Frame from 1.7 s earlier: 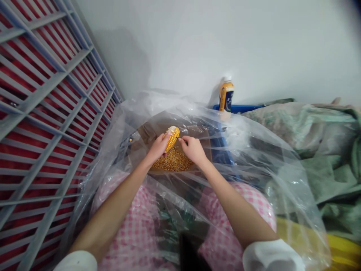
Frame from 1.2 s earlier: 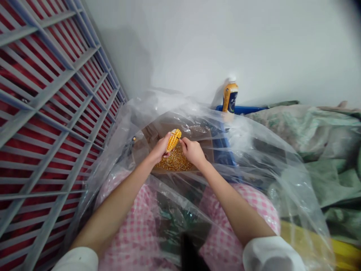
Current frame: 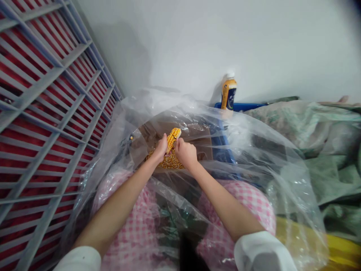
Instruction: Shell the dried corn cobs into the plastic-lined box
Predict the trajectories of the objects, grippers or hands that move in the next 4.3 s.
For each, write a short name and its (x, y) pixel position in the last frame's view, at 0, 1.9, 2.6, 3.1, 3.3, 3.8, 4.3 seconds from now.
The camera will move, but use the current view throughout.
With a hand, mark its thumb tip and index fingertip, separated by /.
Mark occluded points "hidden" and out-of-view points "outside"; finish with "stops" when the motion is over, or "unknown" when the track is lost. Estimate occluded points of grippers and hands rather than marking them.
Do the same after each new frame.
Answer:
dried yellow corn cob: (173, 139) (173, 156) (174, 150) (175, 144) (175, 143) (176, 141) (174, 136)
small green-handled pick tool: (177, 139) (186, 150) (185, 146) (185, 140) (185, 140) (184, 141) (183, 133)
left hand: (166, 134)/(175, 140) (170, 149)/(174, 155) (170, 143)/(175, 152) (171, 139)/(176, 147) unknown
right hand: (177, 142)/(179, 145) (186, 149)/(187, 156) (186, 146)/(186, 151) (187, 141)/(187, 145) (186, 140)/(186, 144) (185, 141)/(182, 149) (184, 135)/(184, 142)

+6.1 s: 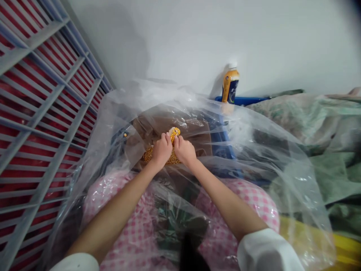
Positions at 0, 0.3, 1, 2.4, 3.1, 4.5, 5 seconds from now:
dried yellow corn cob: (174, 136) (177, 138) (176, 134) (179, 135) (179, 143) (183, 144) (182, 140)
small green-handled pick tool: hidden hidden (192, 123) (194, 129) hidden (185, 133) (197, 130)
left hand: (168, 135)/(168, 139) (173, 138)/(171, 141) (170, 128)/(174, 134) (170, 129)/(175, 136) (173, 137)/(175, 142) (178, 139)/(177, 144) (173, 133)/(177, 139)
right hand: (176, 138)/(177, 143) (177, 139)/(177, 147) (184, 123)/(188, 124) (197, 112)/(185, 130) (182, 128)/(181, 137) (191, 117)/(186, 133) (207, 112)/(196, 126)

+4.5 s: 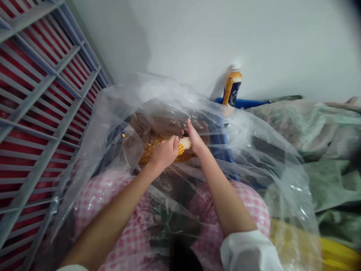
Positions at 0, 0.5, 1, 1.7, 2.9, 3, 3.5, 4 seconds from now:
dried yellow corn cob: (182, 145) (181, 141) (176, 137) (179, 151) (181, 149) (182, 145) (181, 151) (175, 146)
small green-handled pick tool: (185, 133) (197, 131) (197, 133) (182, 131) (189, 129) (190, 128) (190, 129) (196, 134)
left hand: (177, 139)/(176, 145) (173, 133)/(176, 140) (169, 128)/(183, 138) (175, 135)/(184, 141) (175, 135)/(186, 145) (175, 136)/(182, 143) (176, 134)/(186, 139) (167, 132)/(182, 139)
right hand: (192, 118)/(185, 133) (208, 114)/(196, 127) (198, 115)/(190, 126) (184, 121)/(178, 139) (198, 118)/(187, 132) (196, 119)/(187, 131) (194, 116)/(189, 134) (190, 118)/(191, 132)

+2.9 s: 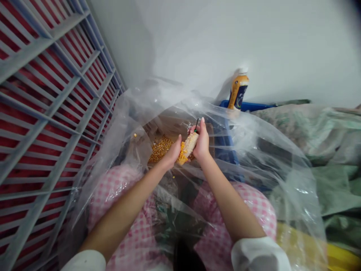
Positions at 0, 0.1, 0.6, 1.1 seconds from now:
dried yellow corn cob: (188, 148) (189, 145) (187, 150) (181, 145)
small green-handled pick tool: (196, 129) (197, 128) (197, 129) (203, 133)
left hand: (182, 134)/(192, 145) (182, 135)/(188, 142) (183, 134)/(192, 139) (175, 131)/(188, 138)

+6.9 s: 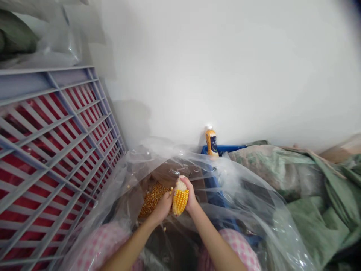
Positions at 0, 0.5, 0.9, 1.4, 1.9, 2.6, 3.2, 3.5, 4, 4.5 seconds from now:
left hand: (176, 186)/(182, 193) (177, 186)/(183, 194) (169, 184)/(172, 189) (175, 185)/(178, 204) (172, 187)/(180, 202) (169, 184)/(171, 189) (172, 188)/(178, 201) (170, 187)/(176, 196) (176, 188)/(179, 198) (171, 185)/(174, 190)

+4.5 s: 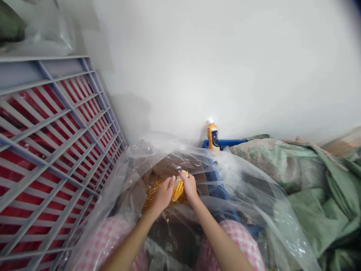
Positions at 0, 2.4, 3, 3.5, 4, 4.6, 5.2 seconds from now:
dried yellow corn cob: (178, 189) (176, 185) (175, 186) (176, 185) (176, 182) (176, 182) (178, 184)

